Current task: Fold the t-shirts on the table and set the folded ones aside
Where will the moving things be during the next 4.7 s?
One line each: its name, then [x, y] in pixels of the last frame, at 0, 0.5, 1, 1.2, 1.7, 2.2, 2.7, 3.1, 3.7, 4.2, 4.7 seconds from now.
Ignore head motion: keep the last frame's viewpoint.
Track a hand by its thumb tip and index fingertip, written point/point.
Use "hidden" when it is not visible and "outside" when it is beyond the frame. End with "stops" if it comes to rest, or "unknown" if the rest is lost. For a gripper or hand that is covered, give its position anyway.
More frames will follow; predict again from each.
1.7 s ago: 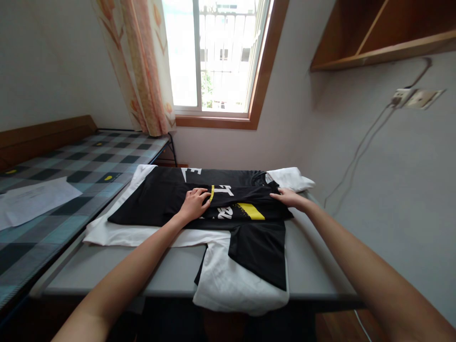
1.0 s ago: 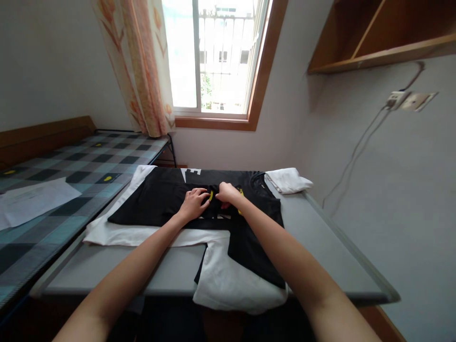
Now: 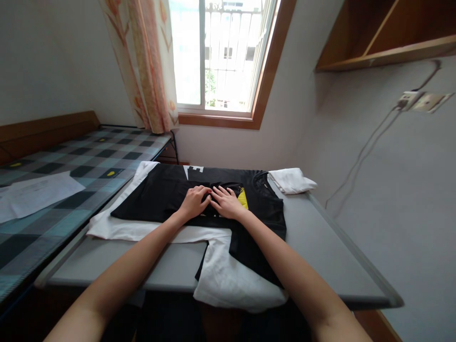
black t-shirt with yellow and white print: [225, 202] [227, 201] [229, 198] [234, 197] [240, 198] [224, 199] [219, 198] [219, 198] [221, 199] [220, 197] [238, 191]
left hand: [210, 196]/[212, 193] [211, 206]/[220, 198] [218, 210]/[221, 201] [219, 207]/[222, 200] [213, 194]/[216, 197] [211, 193]/[209, 188] [205, 196]/[203, 185] [210, 202]/[215, 188] [206, 195]/[199, 191] [206, 195]/[203, 195] [217, 209]/[220, 196]
right hand: [210, 201]/[208, 193] [239, 192]/[243, 199] [240, 186]/[241, 186] [253, 183]/[253, 184] [260, 181]/[262, 180] [225, 187]/[225, 183] [222, 196]/[224, 186] [221, 201]/[223, 189] [236, 196]/[241, 200] [232, 198]/[237, 199] [255, 184]/[255, 184]

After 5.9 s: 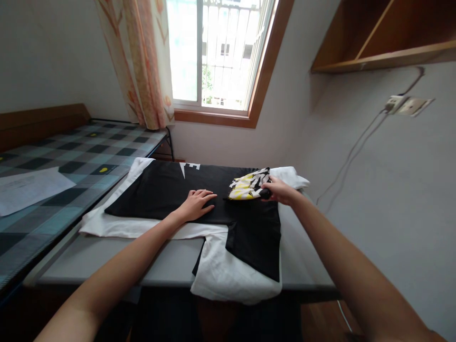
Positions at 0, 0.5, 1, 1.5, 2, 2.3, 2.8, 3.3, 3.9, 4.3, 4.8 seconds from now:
black t-shirt with yellow and white print: [249, 185] [293, 146] [288, 175] stops
left hand: [214, 206]/[218, 197] [214, 206]/[217, 200] [214, 206]/[218, 200] [214, 206]/[217, 199] [214, 206]/[217, 199] [214, 206]/[217, 199] [213, 206]/[212, 191] [198, 193]/[189, 182] [195, 195]/[189, 183] [162, 201]/[156, 191] [156, 203]/[154, 193]
right hand: [257, 187]/[259, 180] [298, 154]/[304, 146] [285, 178]/[293, 173] [277, 180]/[280, 175] [255, 189]/[253, 190] [268, 189]/[264, 189] [263, 194]/[265, 189] unknown

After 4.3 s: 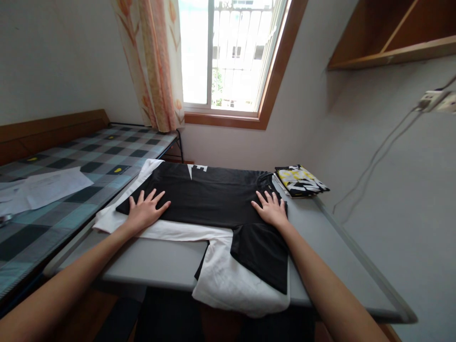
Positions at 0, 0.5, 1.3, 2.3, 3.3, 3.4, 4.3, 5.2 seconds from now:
white t-shirt: [219, 256] [220, 255] [220, 245] stops
left hand: [169, 203]/[164, 192] [163, 204]/[162, 194] [164, 198]/[163, 188] [144, 195]/[137, 194] [133, 194]/[131, 193] [133, 190]/[132, 188] [142, 191]/[144, 187] [228, 225]/[243, 228]

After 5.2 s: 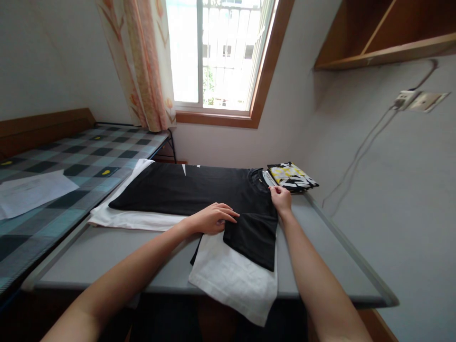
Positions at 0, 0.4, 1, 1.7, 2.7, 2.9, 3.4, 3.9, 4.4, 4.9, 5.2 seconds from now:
left hand: [222, 224]/[237, 226] [236, 233]/[235, 230] [226, 199]/[222, 191] [223, 207]/[226, 199] [229, 210]/[227, 212] [226, 208]/[225, 206] [230, 215]/[233, 215] [228, 208]/[232, 204] [228, 213]/[225, 197] [227, 215]/[226, 198] [205, 215]/[211, 205]
right hand: [272, 187]/[268, 188] [270, 188]/[267, 189] [267, 180]/[261, 191] [253, 197]/[255, 199] [257, 203]/[262, 204] [257, 201]/[262, 203] [256, 201]/[262, 202] [247, 189]/[246, 187] [231, 203]/[235, 191] unknown

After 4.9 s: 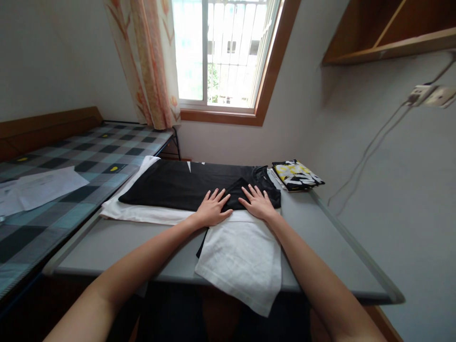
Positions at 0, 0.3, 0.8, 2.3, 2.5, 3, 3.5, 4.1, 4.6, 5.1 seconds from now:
black Nike t-shirt: [210, 184] [210, 184] [209, 188] [207, 196] [206, 196] [205, 195] [206, 195] [205, 193] [203, 198] [204, 192]
white t-shirt: [221, 240] [221, 240] [221, 239] [221, 254] stops
left hand: [232, 211]/[230, 195] [210, 210]/[216, 201] [160, 223]/[168, 203] [149, 224]/[148, 224] [135, 225]/[139, 220] [112, 217]/[124, 213] [112, 215]/[118, 209] [110, 198]/[114, 195] unknown

